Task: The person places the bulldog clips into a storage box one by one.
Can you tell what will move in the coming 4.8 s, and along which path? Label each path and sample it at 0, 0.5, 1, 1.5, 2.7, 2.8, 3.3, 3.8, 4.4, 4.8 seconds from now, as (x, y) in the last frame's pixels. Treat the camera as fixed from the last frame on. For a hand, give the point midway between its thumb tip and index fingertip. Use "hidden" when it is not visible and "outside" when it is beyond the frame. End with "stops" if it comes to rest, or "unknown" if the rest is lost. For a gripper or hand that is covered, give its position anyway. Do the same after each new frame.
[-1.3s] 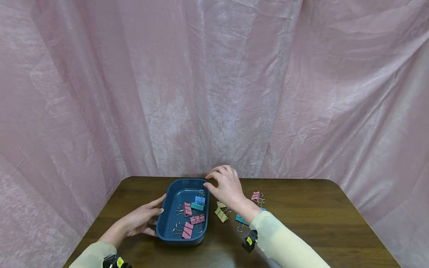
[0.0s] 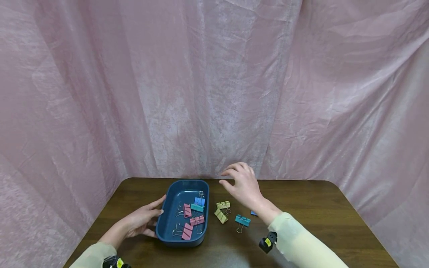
right hand: (219, 179) (227, 179) (236, 179) (243, 178) (256, 181) (257, 181) (259, 185) (260, 187) (261, 196) (261, 199)

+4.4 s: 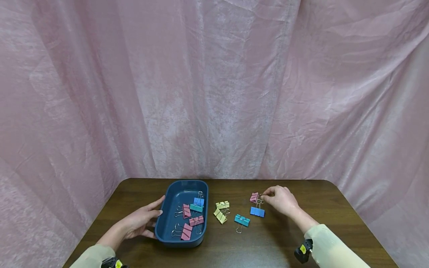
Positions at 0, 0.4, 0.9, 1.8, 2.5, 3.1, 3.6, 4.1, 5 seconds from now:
large blue bulldog clip: (257, 211) (257, 211) (257, 211) (258, 212) (259, 214) (262, 211) (262, 206) (261, 201) (252, 195)
right hand: (260, 196) (260, 199) (260, 201) (259, 203) (262, 205) (263, 201) (264, 197) (263, 193) (254, 189)

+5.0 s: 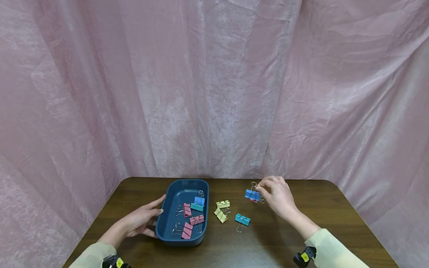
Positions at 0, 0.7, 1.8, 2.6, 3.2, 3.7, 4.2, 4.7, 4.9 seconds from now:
large blue bulldog clip: (253, 194) (242, 193) (230, 192) (229, 185) (219, 185) (209, 187) (205, 189) (198, 192) (197, 192)
right hand: (255, 189) (244, 188) (232, 187) (230, 179) (220, 179) (211, 182) (206, 182) (200, 186) (197, 187)

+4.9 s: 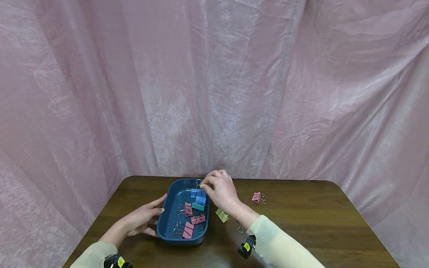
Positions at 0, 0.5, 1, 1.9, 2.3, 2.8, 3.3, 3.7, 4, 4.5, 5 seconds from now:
large blue bulldog clip: (198, 192) (194, 195) (191, 199) (184, 206) (183, 217) stops
right hand: (199, 186) (195, 189) (191, 193) (184, 200) (179, 199) (181, 194) (186, 190) (189, 187) (191, 186) (195, 184) (200, 182)

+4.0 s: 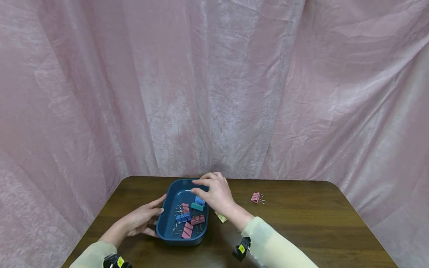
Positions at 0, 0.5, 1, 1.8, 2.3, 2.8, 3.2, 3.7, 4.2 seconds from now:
right hand: (190, 186) (195, 184) (200, 182) (212, 180) (221, 180) (230, 178) (237, 176) (246, 176) (256, 179)

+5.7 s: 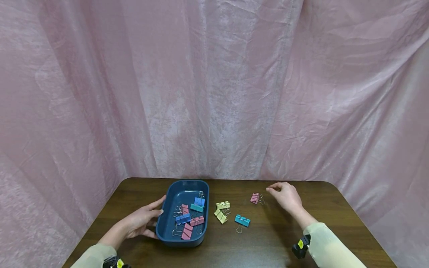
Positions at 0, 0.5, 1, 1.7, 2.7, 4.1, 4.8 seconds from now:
right hand: (266, 188) (264, 192) (262, 195) (261, 195) (260, 195) (257, 192) (254, 187)

